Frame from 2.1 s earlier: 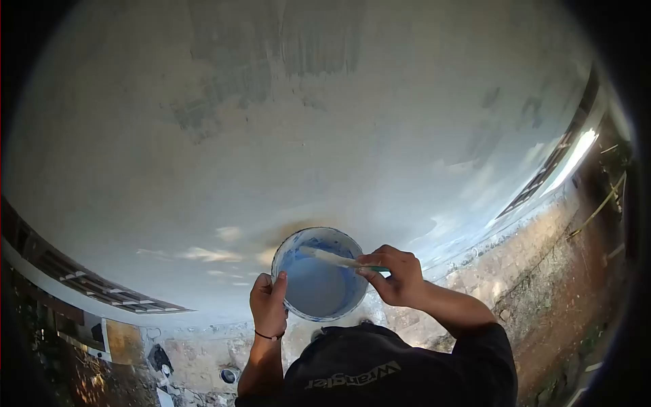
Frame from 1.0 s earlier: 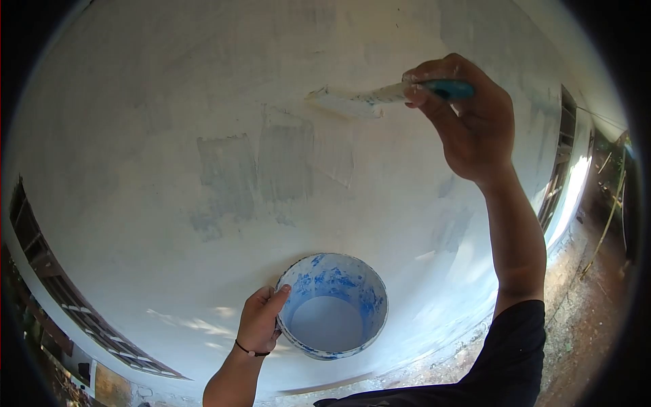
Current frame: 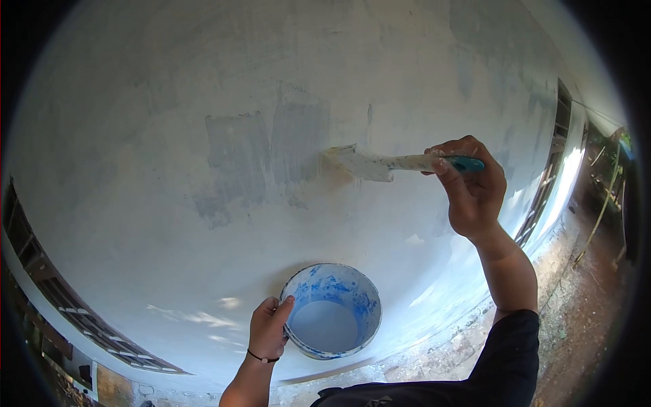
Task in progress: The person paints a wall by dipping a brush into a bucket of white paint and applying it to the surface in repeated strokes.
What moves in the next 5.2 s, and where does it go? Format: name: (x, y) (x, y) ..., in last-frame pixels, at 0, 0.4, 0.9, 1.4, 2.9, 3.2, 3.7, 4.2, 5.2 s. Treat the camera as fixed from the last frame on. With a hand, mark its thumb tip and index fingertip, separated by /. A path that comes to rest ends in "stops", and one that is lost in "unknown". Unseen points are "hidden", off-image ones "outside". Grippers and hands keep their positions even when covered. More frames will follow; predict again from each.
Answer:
paint bucket with blue stains: (331, 310) (327, 307) (314, 324) (308, 336) (312, 317) stops
wide paintbrush with teal-tipped handle: (392, 164) (345, 283) (320, 325) (301, 332) outside outside outside (305, 98) outside
left hand: (290, 297)/(280, 315) (289, 297)/(279, 314) (285, 321)/(274, 336) (283, 333)/(274, 346) (267, 297)/(262, 312) (265, 296)/(260, 311) (265, 293)/(259, 312) (271, 294)/(263, 309) (272, 295)/(267, 308)
right hand: (435, 162)/(440, 160) (369, 273)/(369, 266) (326, 325)/(325, 316) (309, 333)/(311, 325) outside outside outside (328, 151)/(323, 147) outside

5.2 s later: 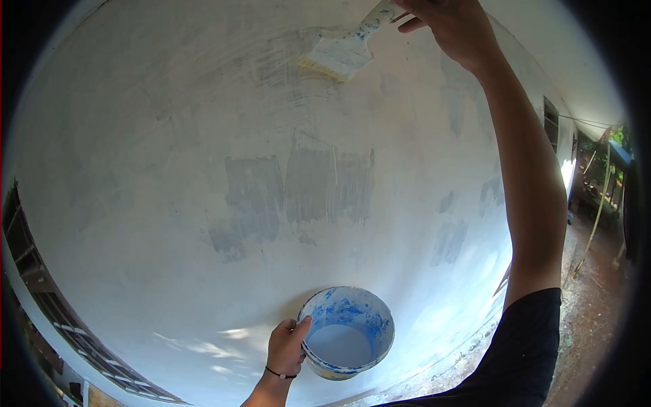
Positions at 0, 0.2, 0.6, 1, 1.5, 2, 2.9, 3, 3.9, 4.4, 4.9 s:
wide paintbrush with teal-tipped handle: (359, 37) (361, 45) (336, 49) (298, 54) (298, 50) (284, 48) (278, 74) (279, 75) (297, 62) (298, 20) (289, 46)
right hand: outside (388, 22)/(393, 20) outside outside outside outside outside outside outside outside outside

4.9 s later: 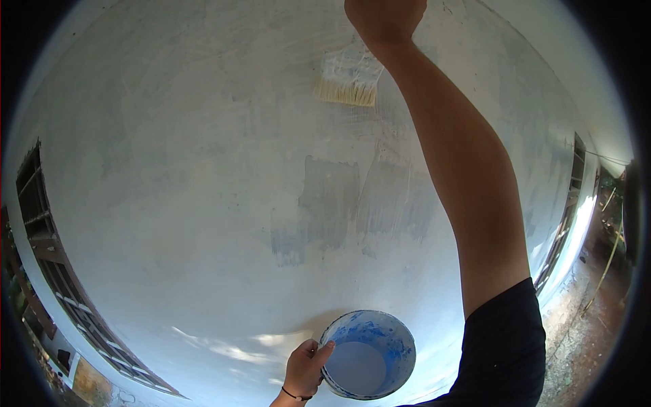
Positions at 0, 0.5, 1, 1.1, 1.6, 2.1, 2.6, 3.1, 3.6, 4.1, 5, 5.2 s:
paint bucket with blue stains: (367, 354) (368, 355) (368, 355) (368, 355) (369, 355) (371, 355) (364, 355) (359, 352) (356, 358) (356, 358) (369, 349) (376, 342)
wide paintbrush with teal-tipped handle: (356, 61) (360, 101) (363, 113) (362, 101) (360, 83) (439, 100) (392, 340) (374, 350) (364, 357) (374, 344) (415, 300) (427, 200)
left hand: (331, 341)/(323, 355) (330, 342)/(323, 357) (331, 342)/(321, 358) (332, 341)/(321, 357) (332, 343)/(324, 358) (335, 345)/(326, 359) (331, 348)/(322, 361) (331, 352)/(319, 364) (331, 358)/(319, 370) (329, 358)/(318, 370) (334, 339)/(323, 355) (337, 331)/(325, 349)
right hand: outside (368, 8)/(378, 18) (377, 22)/(386, 32) (373, 12)/(381, 24) outside/(381, 2) (494, 27)/(482, 40) (397, 303)/(399, 308) (375, 339)/(385, 333) (365, 349)/(373, 342) (401, 312)/(392, 326) (465, 273)/(452, 278) (483, 175)/(466, 177)

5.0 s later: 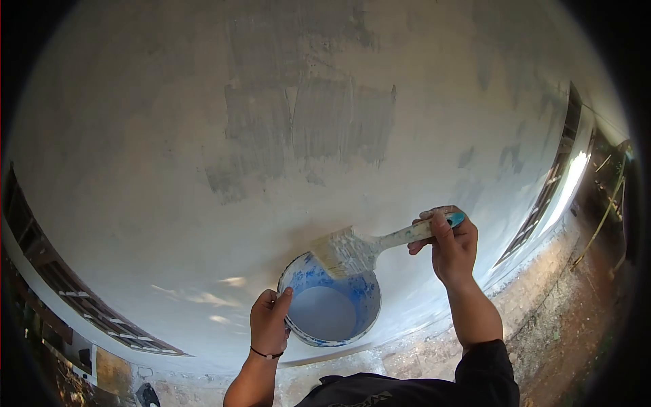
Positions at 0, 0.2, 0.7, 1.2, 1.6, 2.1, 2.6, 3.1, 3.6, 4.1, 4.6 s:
paint bucket with blue stains: (330, 299) (332, 293) (336, 302) (339, 306) (342, 305) (345, 306) (350, 309) (344, 314) (358, 302) stops
wide paintbrush with teal-tipped handle: (374, 245) (375, 113) (315, 60) (322, 181) outside (365, 201) outside (376, 264) (380, 300) (363, 305) (370, 303)
left hand: (288, 288)/(278, 307) (286, 282)/(275, 303) (294, 293)/(283, 311) (297, 296)/(290, 312) (301, 296)/(293, 311) (306, 296)/(295, 313) (311, 299)/(301, 316) (306, 306)/(298, 322) (324, 298)/(314, 312) (328, 303)/(318, 315) (328, 302)/(317, 318)
right hand: (440, 214)/(423, 218) (455, 78)/(433, 83) (326, 87)/(340, 70) (338, 219)/(342, 207) outside (375, 250)/(378, 243) outside (390, 301)/(394, 289) (390, 304)/(385, 295) (369, 310)/(365, 302) (373, 299)/(375, 293)

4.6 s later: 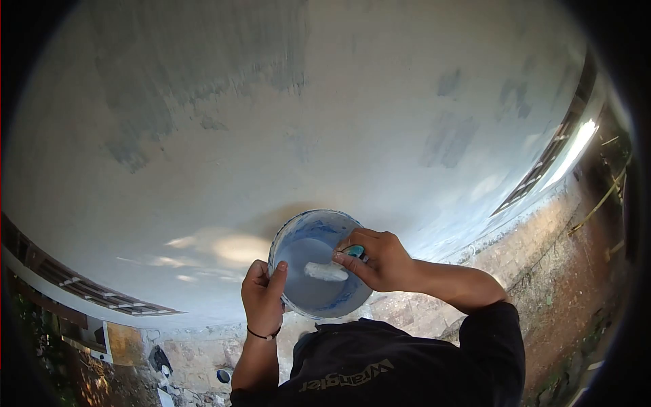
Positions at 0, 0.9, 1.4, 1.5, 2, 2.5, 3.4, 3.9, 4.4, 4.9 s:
paint bucket with blue stains: (321, 264) (373, 223) (372, 231) (372, 233) (358, 236) (356, 236) (343, 231) (323, 240) (304, 242) (312, 234)
wide paintbrush with teal-tipped handle: (334, 268) (518, 81) hidden hidden (445, 47) hidden (376, 229) (318, 250) (303, 234) (341, 199)
left hand: (281, 262)/(269, 282) (296, 176)/(290, 203) (277, 194)/(264, 235) (277, 198)/(262, 240) (280, 204)/(264, 237) (278, 202)/(262, 230) (285, 210)/(270, 231) (281, 229)/(261, 247) (266, 234)/(248, 251) (259, 214)/(249, 236)

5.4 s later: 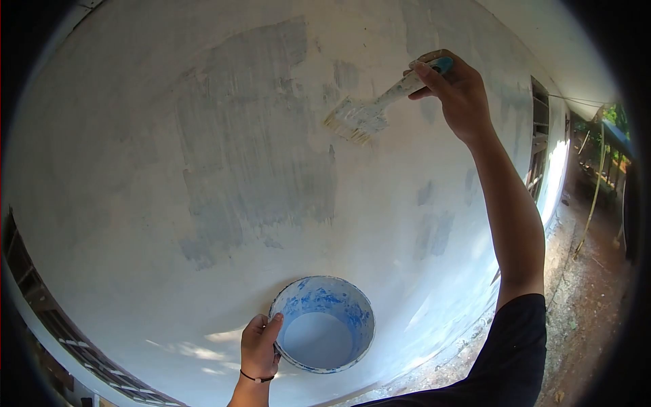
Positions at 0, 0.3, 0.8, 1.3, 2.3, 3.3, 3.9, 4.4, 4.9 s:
paint bucket with blue stains: (321, 325) (323, 319) (323, 318) (324, 319) (318, 322) (316, 325) (312, 329) (309, 327) (307, 326)
wide paintbrush with teal-tipped handle: (378, 105) (370, 46) (377, 203) (372, 54) (326, 180) (353, 247) (317, 325) (310, 329) (331, 309)
left hand: (279, 315)/(268, 332) (282, 310)/(273, 327) (284, 307)/(278, 321) (284, 309)/(275, 323) (280, 311)/(269, 326) (279, 315)/(270, 329) (282, 325)/(271, 337) (284, 326)/(274, 337) (276, 324)/(268, 337)
right hand: (419, 62)/(411, 65) (403, 26)/(401, 24) (389, 236)/(397, 226) (396, 29)/(398, 29) (335, 227)/(335, 219) (368, 275)/(376, 257) (331, 336)/(328, 326) (320, 335)/(317, 325) (350, 295)/(352, 295)

